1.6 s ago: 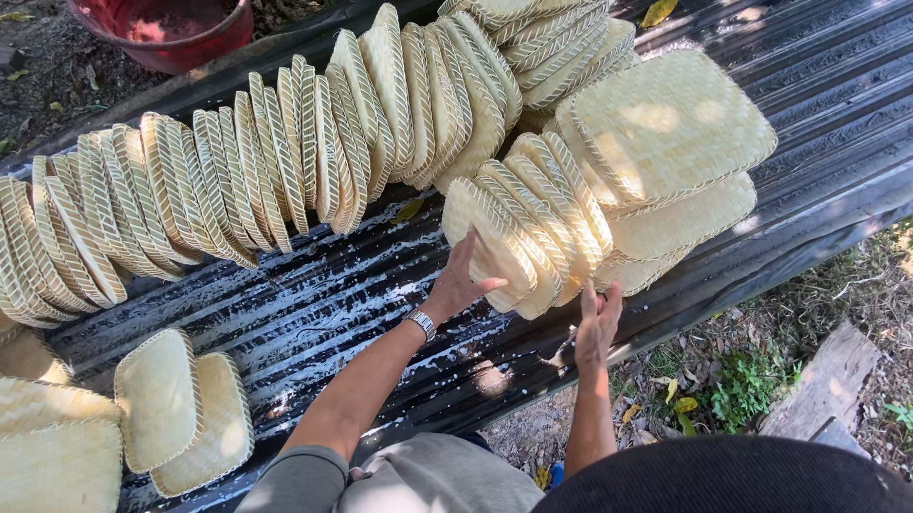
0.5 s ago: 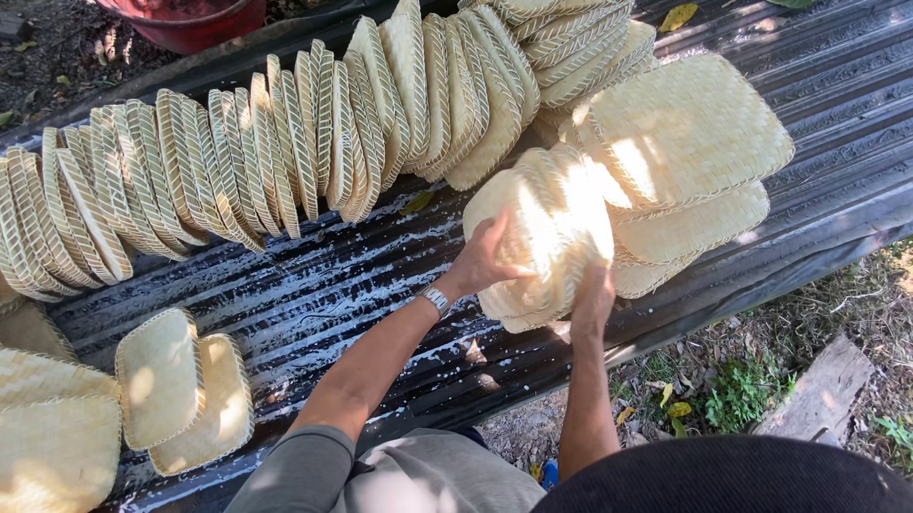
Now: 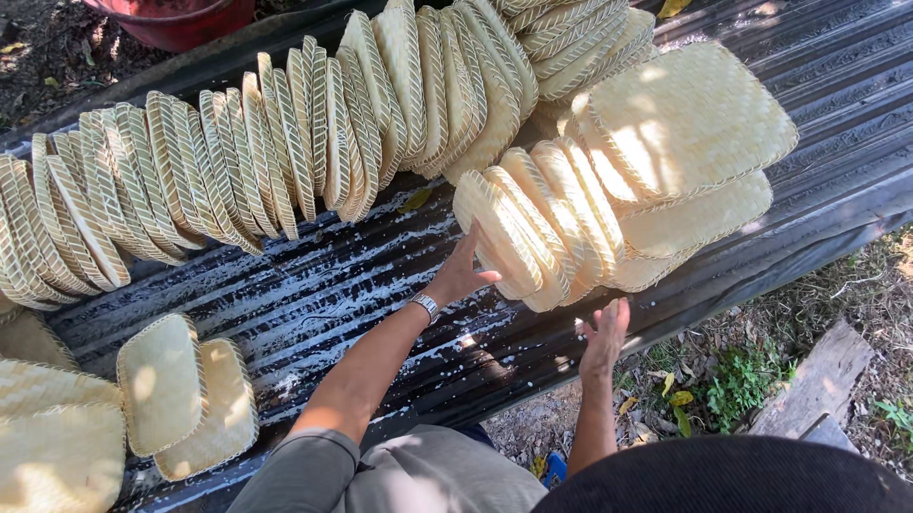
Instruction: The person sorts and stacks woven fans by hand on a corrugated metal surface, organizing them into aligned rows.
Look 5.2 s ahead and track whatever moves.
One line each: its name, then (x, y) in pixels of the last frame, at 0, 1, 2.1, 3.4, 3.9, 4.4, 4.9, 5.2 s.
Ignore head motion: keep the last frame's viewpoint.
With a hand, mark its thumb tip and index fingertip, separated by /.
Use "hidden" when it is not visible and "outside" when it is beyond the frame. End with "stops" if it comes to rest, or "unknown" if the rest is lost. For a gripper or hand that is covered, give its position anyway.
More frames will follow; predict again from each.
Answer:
stack of woven bamboo trays: (538, 225) (539, 210) (556, 192) stops
woven bamboo tray: (160, 385) (160, 385) (160, 385) (153, 391) (165, 410) (160, 403) (171, 412) (214, 464)
woven bamboo tray: (215, 412) (215, 412) (215, 412) (189, 369) (190, 389) (188, 382) (205, 409) (245, 454)
left hand: (499, 278)/(472, 215) (496, 268)/(482, 199) (151, 443)/(126, 434) (192, 442)/(173, 414) (221, 395)/(200, 385) (243, 414)/(220, 396) (201, 449)/(186, 420) (211, 465)/(223, 424)
right hand: (614, 308)/(624, 300) (541, 325)/(542, 322) (280, 383)/(292, 375) (204, 372)/(218, 368) (238, 370)/(253, 359) (221, 387)/(235, 381) (245, 419)/(263, 383) (294, 445)/(287, 400)

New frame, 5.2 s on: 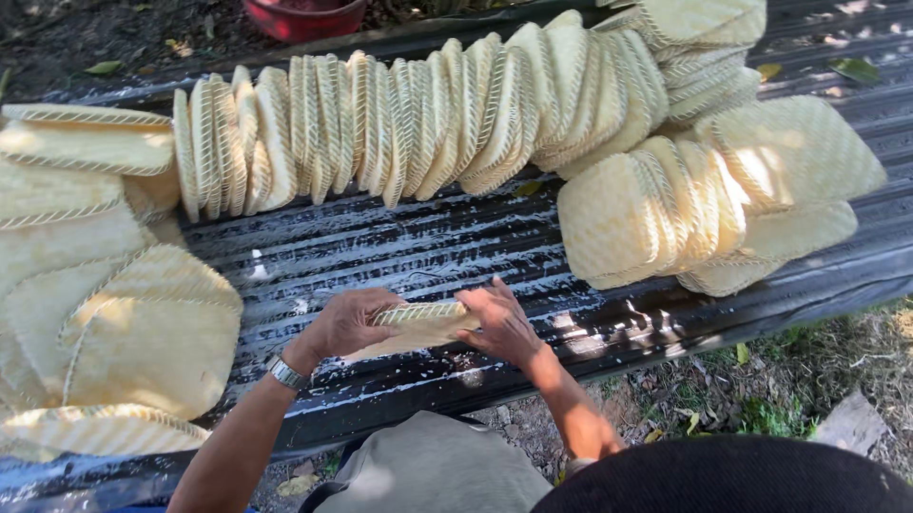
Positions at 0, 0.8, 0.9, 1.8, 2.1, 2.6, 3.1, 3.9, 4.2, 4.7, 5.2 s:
woven bamboo tray: (411, 326) (598, 206) (592, 207) hidden hidden hidden hidden (559, 227) stops
woven bamboo tray: (414, 335) (614, 213) (609, 213) hidden hidden hidden hidden hidden hidden hidden hidden
ribbed woven bamboo tray: (100, 430) (100, 430) (100, 430) (100, 430) (100, 430) (152, 426) (144, 476) (228, 347) (264, 297) (354, 297) (329, 338)
nested woven bamboo trays: (154, 346) (154, 346) (154, 346) (154, 346) (154, 346) (184, 352) (200, 373) (342, 281) (356, 269) (367, 281) (359, 317)
left hand: (396, 334)/(406, 305) (340, 407)/(324, 403) (336, 423)/(317, 421) (245, 419)/(210, 426) (219, 413)/(135, 424) (202, 409)/(147, 371) (192, 452)/(164, 453) (235, 347)/(240, 358) (265, 316)/(258, 308) (346, 310)/(344, 289) (313, 322)/(293, 323)
right hand: (456, 335)/(459, 296) (605, 221)/(628, 191) (592, 229)/(610, 198) (431, 279)/(441, 253) (287, 343)/(273, 297) (214, 334)/(150, 296) (245, 356)/(212, 334) (375, 273)/(393, 248) (386, 265)/(408, 242) (386, 294)/(399, 262) (351, 354)/(364, 325)

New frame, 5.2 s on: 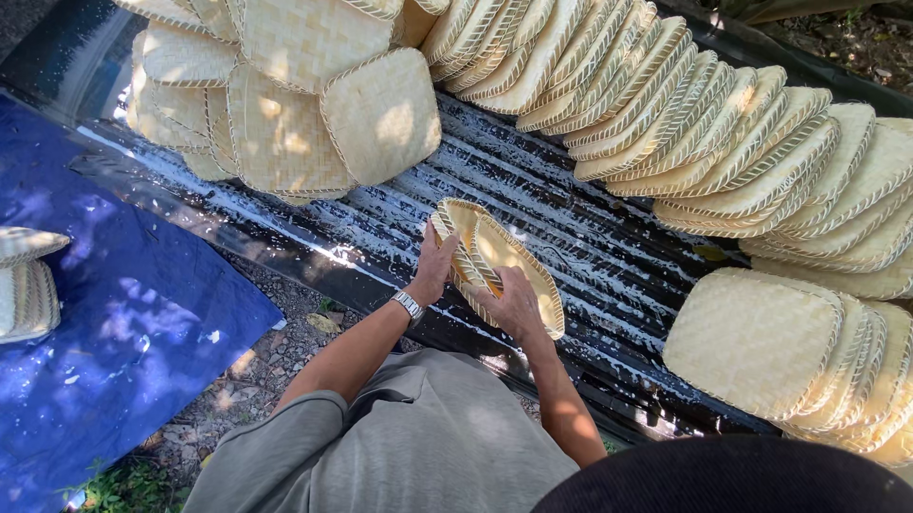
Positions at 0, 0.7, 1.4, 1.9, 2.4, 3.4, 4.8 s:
ribbed woven bamboo tray: (465, 262) (464, 272) (514, 247) (491, 240) (532, 257) (765, 346) hidden
nested woven bamboo trays: (506, 268) (499, 253) (566, 251) (523, 243) (561, 260) (805, 379) hidden
square woven bamboo tray: (381, 115) (381, 115) (381, 115) (381, 115) (381, 115) (381, 115) (377, 65)
left hand: (455, 235)/(432, 220) (454, 233)/(428, 212) (498, 292)/(514, 276) (484, 292)/(476, 241) (502, 309)/(507, 262) (673, 398)/(697, 345) (328, 29)/(294, 3)
right hand: (471, 289)/(495, 272) (456, 214)/(453, 211) (535, 288)/(542, 280) (508, 264)/(550, 245) (514, 271)/(584, 245) (731, 422)/(762, 454) (410, 96)/(434, 35)

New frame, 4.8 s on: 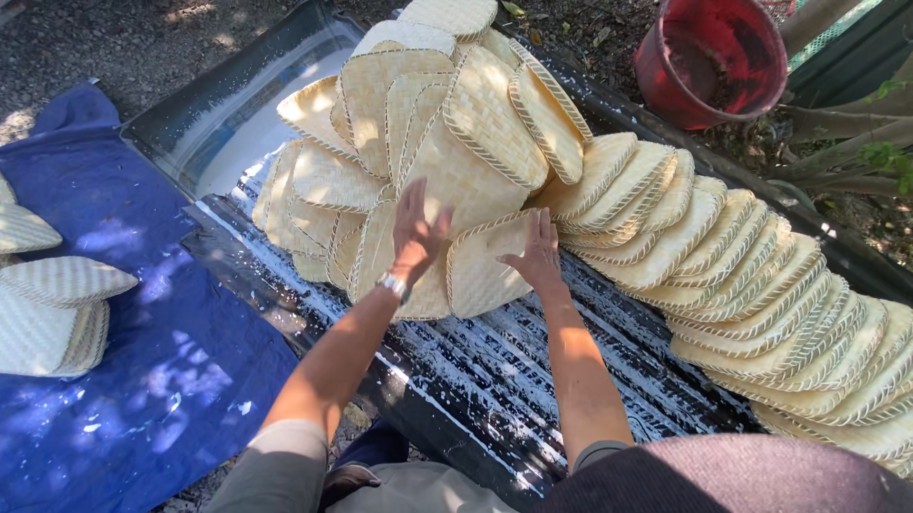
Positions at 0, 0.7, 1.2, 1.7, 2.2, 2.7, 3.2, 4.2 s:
square woven bamboo tray: (496, 262) (486, 297) (541, 361) (552, 429) (550, 443) (533, 445) (508, 415) (578, 439)
woven bamboo tray: (494, 117) (509, 119) (505, 175) (536, 376) (486, 384) (548, 396) (510, 388) (597, 415)
left hand: (449, 210)/(421, 179) (493, 136)/(447, 116) (486, 226)/(459, 209) (481, 400)/(481, 365) (474, 377)/(463, 357) (527, 404)/(531, 382) (494, 447)/(498, 421) (579, 357)/(577, 341)
right hand: (500, 260)/(536, 210) (508, 294)/(515, 265) (564, 365)/(579, 351) (597, 427)/(611, 400) (585, 462)/(614, 431) (550, 448)/(564, 417) (515, 451)/(509, 394) (568, 495)/(596, 482)

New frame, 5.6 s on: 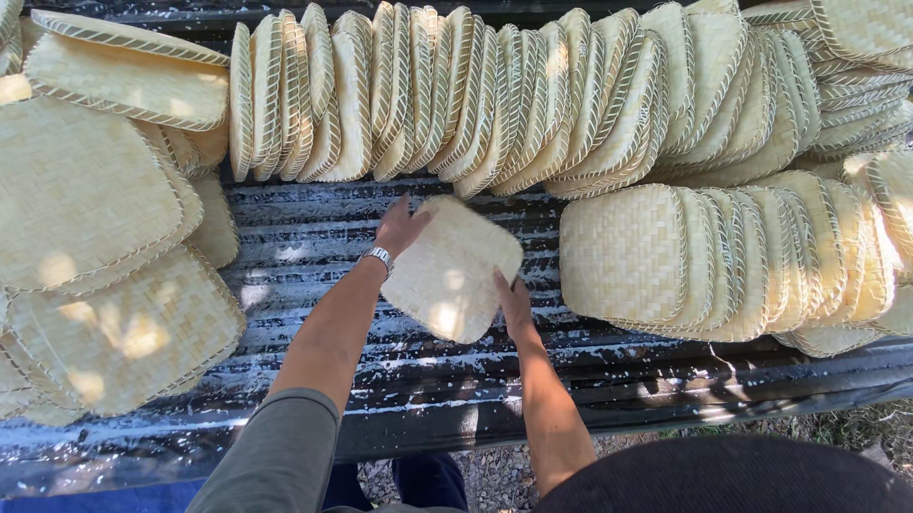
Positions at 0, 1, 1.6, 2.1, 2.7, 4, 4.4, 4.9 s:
square woven bamboo tray: (451, 268) (580, 258) (552, 256) (577, 270) (587, 269) (596, 263) stops
woven bamboo tray: (459, 261) (626, 272) (613, 268) (635, 280) (646, 278) hidden hidden hidden
left hand: (433, 216)/(406, 196) (547, 272)/(526, 265) (550, 276)/(525, 257) (578, 292)/(565, 268) (602, 281)/(599, 271) (447, 305)/(443, 316) (259, 343)/(262, 347) (34, 337)/outside
right hand: (496, 274)/(498, 268) (685, 239)/(717, 226) (628, 334)/(631, 327) (655, 376)/(647, 365) (582, 348)/(593, 330) (495, 344)/(497, 334) (381, 301)/(382, 301) (174, 154)/(185, 107)

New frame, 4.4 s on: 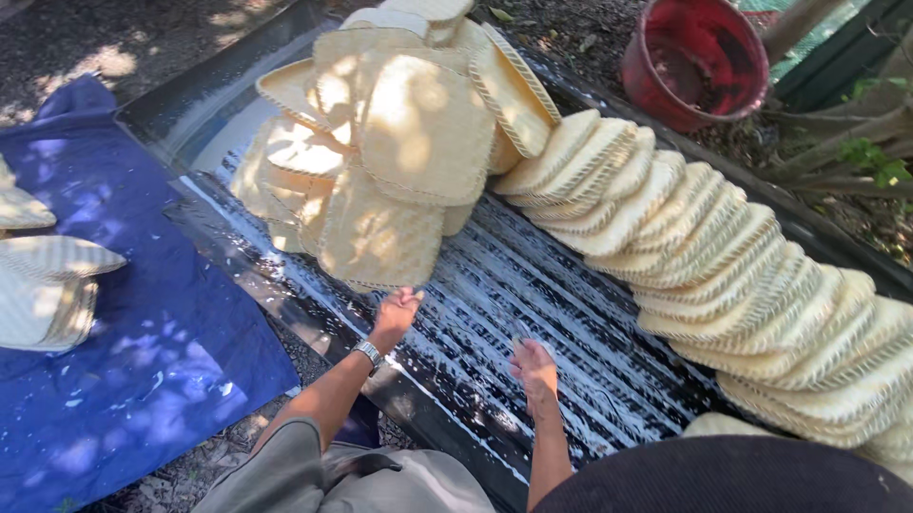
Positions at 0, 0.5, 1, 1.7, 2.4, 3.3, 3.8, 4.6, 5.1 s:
pair of woven bamboo trays: (511, 88) (511, 88) (503, 106) (495, 78) (524, 76) (440, 295) (444, 312) (435, 300) (435, 325)
left hand: (421, 296)/(415, 300) (337, 188)/(325, 167) (352, 162)/(336, 137) (460, 46)/(453, 28) (506, 72)/(508, 41) (430, 324)/(427, 308) (416, 340)/(425, 325) (400, 332)/(407, 316) (374, 324)/(393, 308)
right hand: (525, 337)/(517, 338) (489, 148)/(519, 129) (500, 77)/(527, 54) (498, 120)/(511, 108) (482, 136)/(494, 125) (434, 292)/(459, 275) (455, 307)/(458, 305) (454, 309)/(447, 303) (505, 305)/(495, 318)

